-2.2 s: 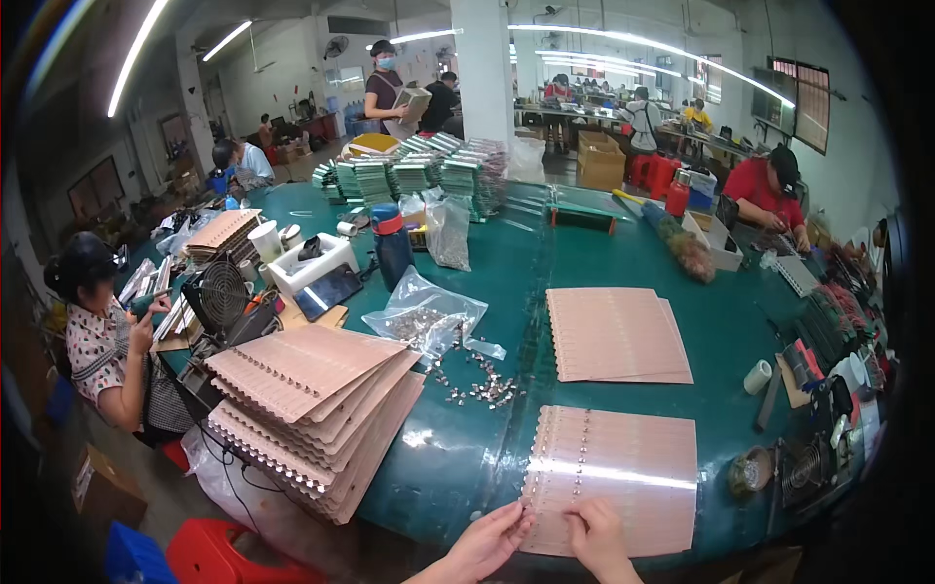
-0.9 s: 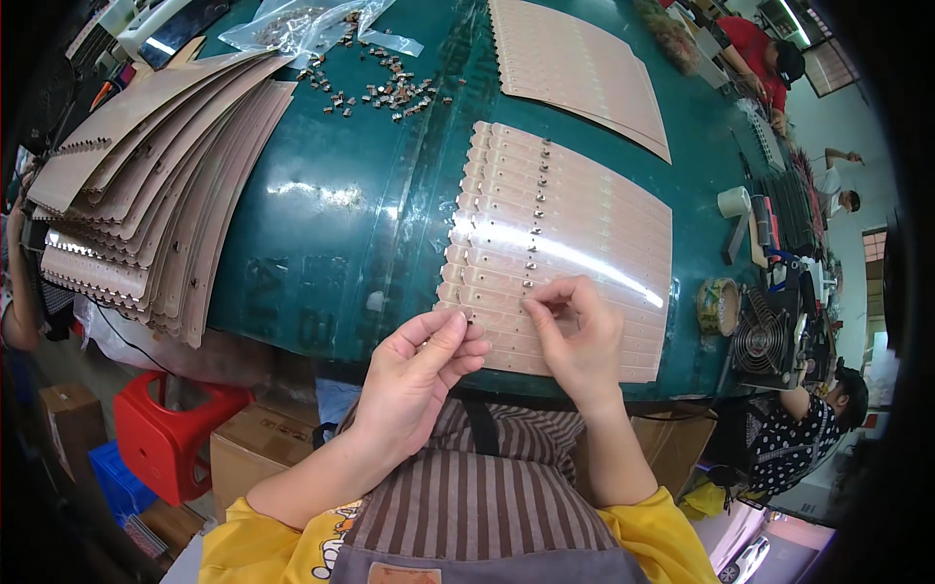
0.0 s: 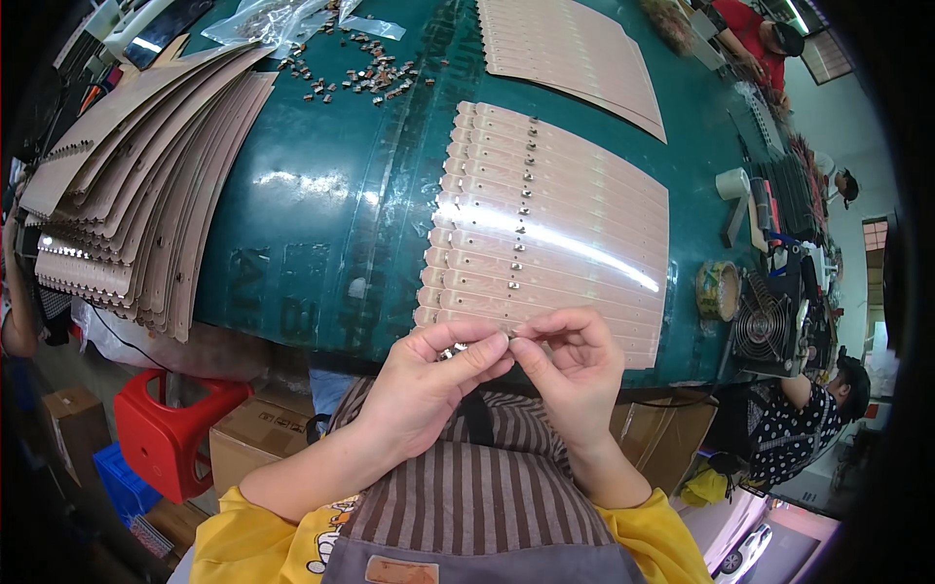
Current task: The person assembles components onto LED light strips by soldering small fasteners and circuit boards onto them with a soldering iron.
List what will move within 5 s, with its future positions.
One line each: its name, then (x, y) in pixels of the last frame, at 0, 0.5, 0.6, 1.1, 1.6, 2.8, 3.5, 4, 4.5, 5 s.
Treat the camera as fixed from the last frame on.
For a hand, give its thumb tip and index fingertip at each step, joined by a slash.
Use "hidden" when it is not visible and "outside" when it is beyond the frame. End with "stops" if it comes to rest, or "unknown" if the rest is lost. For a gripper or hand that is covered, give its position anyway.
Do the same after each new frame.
handful of small metal clips: (454, 350) (449, 342) (453, 355) (435, 345) (435, 349) (454, 370) hidden hidden hidden hidden
small metal clip: (511, 334) (511, 326) (515, 306) stops
left hand: (488, 337)/(498, 326) (482, 333)/(493, 323) (462, 325)/(482, 311) (432, 310)/(456, 298) (428, 305)/(456, 300) (482, 339)/(500, 319) (480, 345)/(496, 337) stops
right hand: (518, 348)/(536, 321) (524, 328)/(547, 325) (530, 309)/(545, 307) (526, 308)/(535, 306) (530, 292)/(541, 285) (510, 351)/(514, 332) (515, 352)/(528, 329) (515, 349)/(526, 330) (505, 351)/(517, 331) (505, 351)/(516, 331)

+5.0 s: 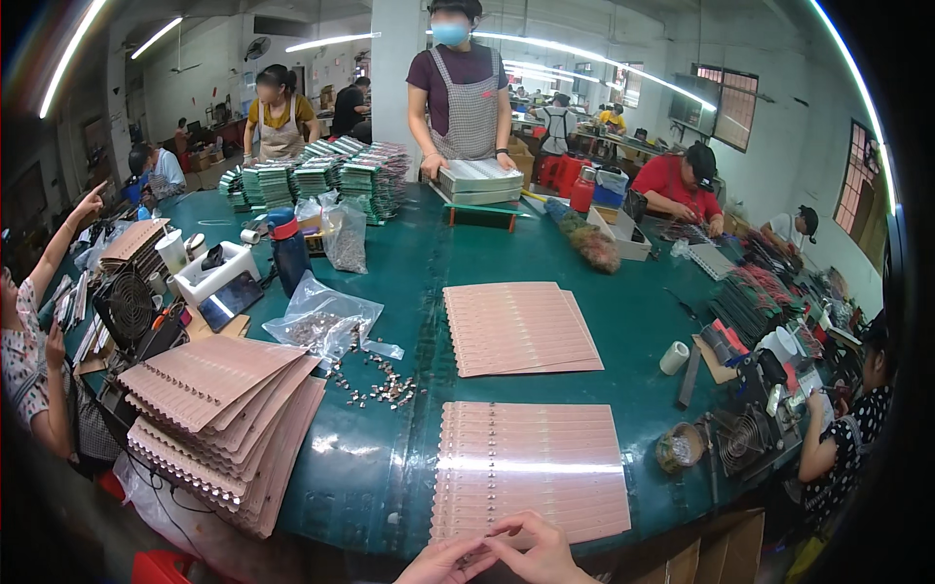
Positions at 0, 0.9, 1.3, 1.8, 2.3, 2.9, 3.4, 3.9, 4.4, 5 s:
small metal clip: (486, 539) (488, 534) (498, 522) (492, 528) hidden hidden hidden hidden hidden hidden
small metal clip: hidden hidden hidden hidden hidden (481, 548) (485, 545) (488, 543) (498, 537) (493, 550)
left hand: (475, 541)/(484, 537) (473, 537)/(488, 534) (453, 548)/(471, 538) (435, 538)/(458, 537) (437, 533)/(455, 531) (478, 550)/(494, 541) (479, 548)/(491, 541) (479, 545)/(489, 540) (461, 532)/(473, 522) (481, 549)/(492, 544)
right hand: (490, 541)/(494, 529) (495, 540)/(500, 531) (508, 524)/(514, 515) (503, 529)/(508, 522) (504, 533)/(504, 528) (489, 549)/(490, 540) (491, 553)/(489, 540) (494, 549)/(496, 538) (509, 537)/(504, 529) (501, 551)/(500, 546)

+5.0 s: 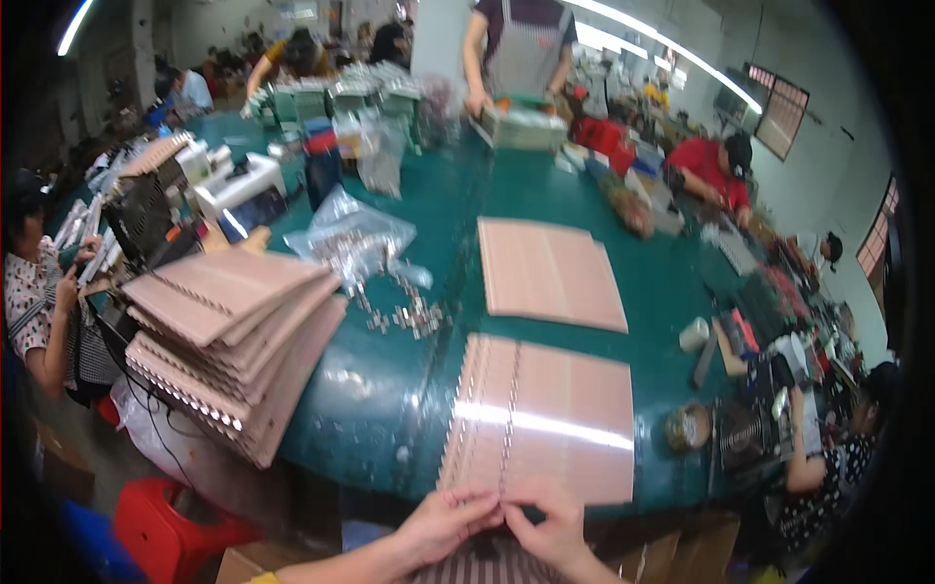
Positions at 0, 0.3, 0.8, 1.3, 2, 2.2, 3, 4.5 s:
pink LED strip circuit panel: (542, 418) (542, 418) (542, 418) (542, 418) (542, 418) (542, 418) (605, 388) (568, 270)
small metal clip: (504, 463) (504, 463) (504, 463) (504, 463) (504, 463) (504, 463) (645, 439) hidden
small metal clip: hidden (502, 476) (502, 476) (502, 476) (502, 476) (502, 476) (657, 457) hidden
small metal clip: (501, 501) (515, 487) (503, 488) (503, 490) (502, 490) (502, 490) (666, 475) hidden
left hand: (488, 498)/(499, 494) (475, 502)/(493, 494) (463, 509)/(480, 508) (466, 508)/(481, 502) (470, 508)/(484, 502) (467, 509)/(482, 503) (491, 520)/(507, 518) (443, 371)/(453, 368)
right hand: (510, 503)/(511, 496) (528, 488)/(523, 481) (515, 489)/(515, 481) (517, 493)/(513, 487) (512, 492)/(513, 487) (517, 497)/(520, 487) (690, 415)/(701, 406) (619, 299)/(610, 284)

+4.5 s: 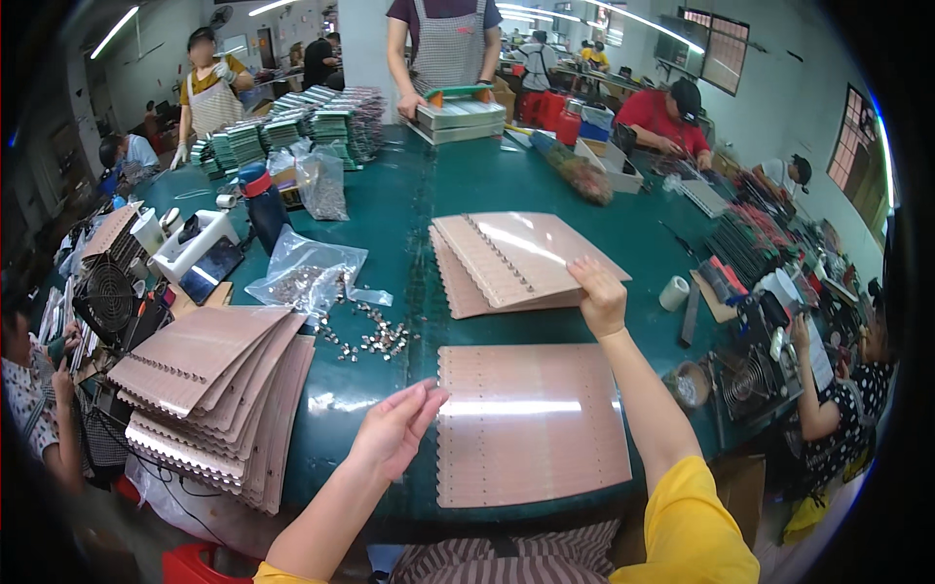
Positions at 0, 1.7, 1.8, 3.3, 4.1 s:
small metal clip: hidden (482, 400) (483, 401) (478, 344) (482, 348)
left hand: (418, 390)/(429, 384) (475, 394)/(488, 392) (476, 396)/(490, 393) (472, 395)/(485, 390) (460, 380)/(478, 379)
right hand: (585, 278)/(573, 266) (487, 401)/(486, 385) (487, 403)/(487, 388) (487, 340)/(486, 324) (491, 352)/(492, 338)

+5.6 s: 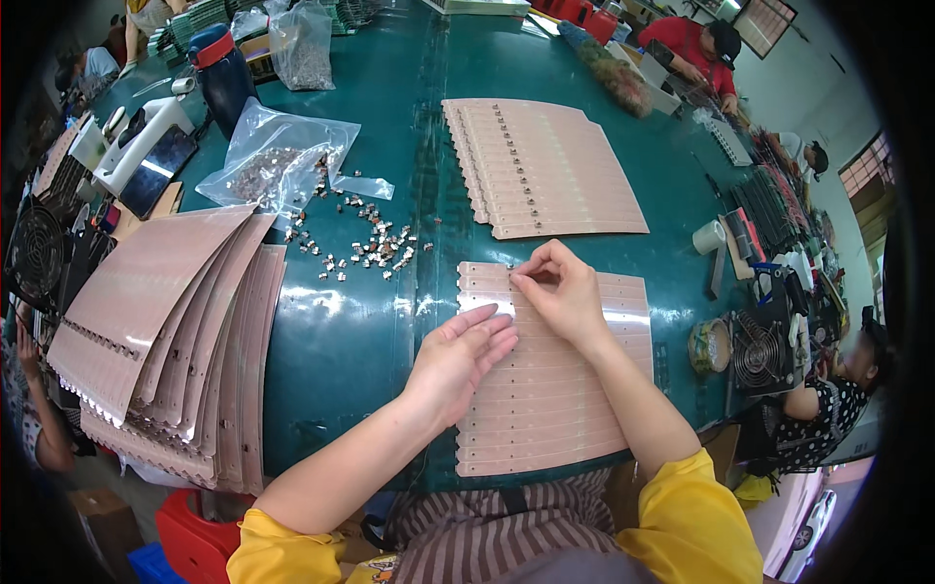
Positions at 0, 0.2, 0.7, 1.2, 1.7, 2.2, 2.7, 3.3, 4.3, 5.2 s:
handful of small metal clips: hidden hidden (460, 334) hidden hidden hidden hidden (450, 319) hidden hidden
small metal clip: hidden hidden hidden hidden hidden (506, 315) (517, 324) (510, 291) stops
small metal clip: hidden hidden hidden hidden hidden hidden hidden hidden (501, 319) (512, 303)
left hand: (490, 324)/(494, 311) (491, 323)/(494, 309) (490, 314)/(492, 307) (481, 302)/(491, 307) (483, 308)/(489, 310) (495, 311)/(500, 312) (509, 322)/(503, 324) (466, 313)/(458, 295) (493, 318)/(496, 302) (458, 294)/(469, 291)
right hand: (521, 275)/(533, 267) (521, 276)/(532, 270) (523, 276)/(534, 269) (521, 278)/(534, 273) (526, 283)/(536, 276) (515, 324)/(522, 306) (525, 331)/(526, 311) (519, 291)/(529, 284) (515, 322)/(522, 304) (521, 305)/(530, 298)

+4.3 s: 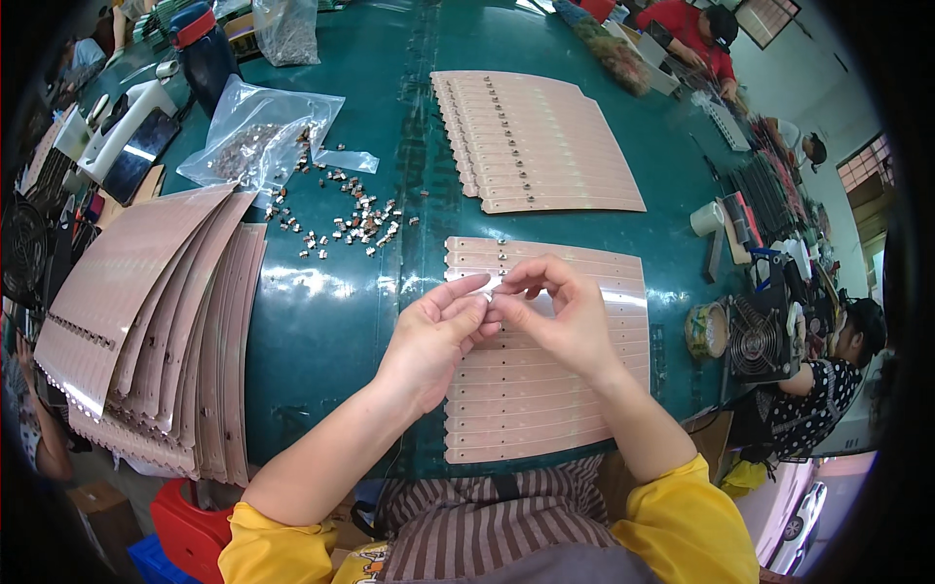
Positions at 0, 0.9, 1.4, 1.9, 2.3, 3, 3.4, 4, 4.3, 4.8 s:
handful of small metal clips: hidden hidden hidden hidden hidden (428, 309) (448, 318) (479, 333) hidden hidden
small metal clip: (491, 298) (502, 281) stops
left hand: (482, 296)/(485, 280) (444, 271)/(457, 268) (448, 268)/(466, 274) (492, 298)/(504, 294) (497, 303)/(512, 306) (444, 274)/(431, 254) (444, 276)/(438, 256) (490, 305)/(504, 283) (495, 315)/(504, 281) (439, 267)/(441, 247)
right hand: (505, 300)/(513, 281) (512, 283)/(521, 276) (516, 292)/(521, 285) (510, 313)/(518, 294) (518, 313)/(525, 302) (521, 303)/(525, 287) (519, 304)/(523, 293) (507, 326)/(510, 307) (511, 329)/(511, 311) (514, 319)/(518, 306)

